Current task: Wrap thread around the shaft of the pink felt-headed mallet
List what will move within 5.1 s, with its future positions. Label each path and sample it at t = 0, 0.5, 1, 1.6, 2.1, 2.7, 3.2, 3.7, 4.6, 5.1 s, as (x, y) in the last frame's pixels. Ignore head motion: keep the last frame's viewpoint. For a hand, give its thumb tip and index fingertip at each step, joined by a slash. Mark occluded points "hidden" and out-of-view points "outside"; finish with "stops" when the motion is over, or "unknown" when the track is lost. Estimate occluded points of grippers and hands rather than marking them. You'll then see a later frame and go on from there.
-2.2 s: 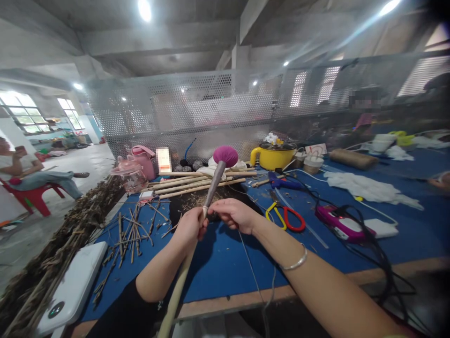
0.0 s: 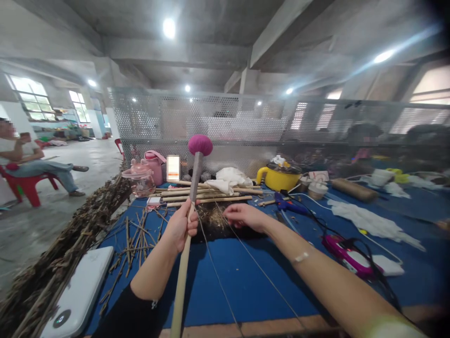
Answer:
pink-headed wooden mallet: (191, 208) (196, 206) (194, 206) (192, 206) (196, 211) (214, 219) (220, 215) (220, 220) (225, 227) (230, 224)
gray thread: (247, 252) (234, 228) (249, 210) (278, 211) (251, 244) (221, 281) (240, 271) (243, 275) (245, 288) (251, 286)
left hand: (192, 199)/(200, 201) (194, 199)/(202, 204) (193, 199)/(201, 204) (192, 199)/(200, 204) (197, 203)/(203, 208) (216, 211)/(220, 218) (225, 207)/(224, 219) (224, 213)/(222, 220) (234, 224)/(228, 228) (234, 224)/(234, 231)
right hand: (226, 219)/(226, 221) (204, 176)/(204, 181) (229, 138)/(226, 142) (310, 74)/(301, 80) unknown

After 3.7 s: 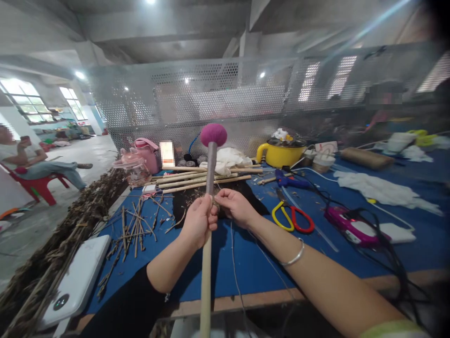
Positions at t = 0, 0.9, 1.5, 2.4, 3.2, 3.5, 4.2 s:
pink-headed wooden mallet: (209, 202) (214, 208) (220, 205) (214, 205) stops
gray thread: (233, 253) (236, 266) (242, 263) (242, 260) (244, 261) stops
left hand: (212, 194)/(212, 201) (223, 204)/(218, 209) (223, 204)/(226, 211) (221, 206)/(214, 203) (225, 211)/(218, 203) (225, 208)/(217, 202) (224, 211)/(216, 205)
right hand: (214, 196)/(219, 201) (218, 205)/(215, 202) (220, 203)/(220, 205) (217, 197)/(221, 201) (219, 200)/(218, 201) (221, 200)/(215, 198) (217, 202)/(215, 201)

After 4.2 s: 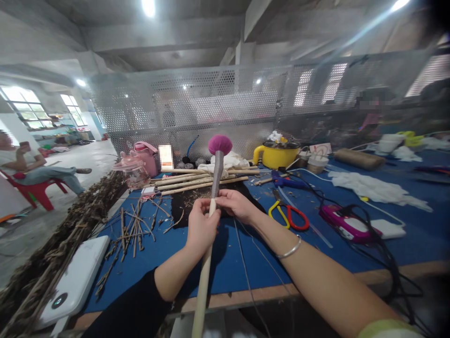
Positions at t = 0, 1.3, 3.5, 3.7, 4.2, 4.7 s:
gray thread: (242, 257) (248, 258) (231, 256) (230, 254) (242, 258) (245, 260)
left hand: (221, 209)/(213, 204) (224, 208)/(228, 210) (209, 198)/(210, 210) (209, 200)/(208, 210) (203, 194)/(208, 207) (215, 204)/(212, 210)
right hand: (214, 200)/(213, 200) (220, 200)/(220, 203) (225, 179)/(225, 187) (213, 206)/(211, 195) (210, 197)/(213, 203) (210, 203)/(208, 201)

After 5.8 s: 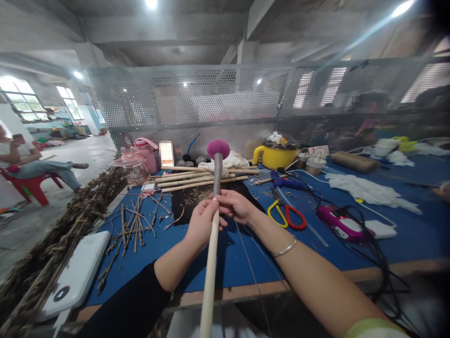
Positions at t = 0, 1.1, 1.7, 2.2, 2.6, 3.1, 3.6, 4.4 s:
left hand: (219, 200)/(219, 206) (227, 213)/(219, 215) (227, 215)/(224, 216) (227, 215)/(224, 217) (225, 214)/(219, 218) (224, 216)/(224, 218) (226, 216)/(218, 218) (227, 216)/(217, 219)

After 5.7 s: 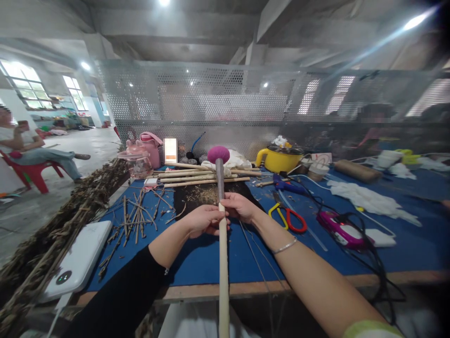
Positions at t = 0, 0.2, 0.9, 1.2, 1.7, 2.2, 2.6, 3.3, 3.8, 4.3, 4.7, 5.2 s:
left hand: (231, 213)/(227, 217) (231, 216)/(220, 217) (229, 212)/(220, 217) (230, 212)/(219, 216) (230, 213)/(221, 216) (229, 212)/(227, 216) (230, 215)/(218, 218) (231, 216)/(220, 220) (231, 218)/(228, 221) (231, 216)/(218, 220) (230, 210)/(224, 218) (220, 201)/(217, 212)

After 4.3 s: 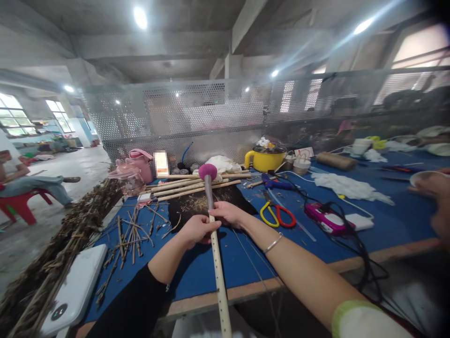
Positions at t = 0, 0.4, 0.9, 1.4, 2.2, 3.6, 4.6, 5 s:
pink-headed wooden mallet: (212, 220) (212, 217) (212, 216) (205, 222) (205, 224) (212, 210) stops
gray thread: (250, 263) (250, 262) (252, 263) (243, 260) (244, 262) (249, 254) stops
left hand: (224, 222)/(212, 228) (221, 216)/(218, 224) (212, 208)/(211, 220) (195, 170)/(195, 180) (205, 160)/(202, 175) (219, 211)/(213, 216) (218, 210)/(219, 218) (220, 218)/(213, 222)
right hand: (207, 212)/(211, 213) (208, 208)/(214, 213) (208, 211)/(215, 215) (202, 221)/(205, 221) (203, 224)/(204, 221) (213, 206)/(212, 208) (214, 204)/(214, 206) (210, 208)/(213, 209)

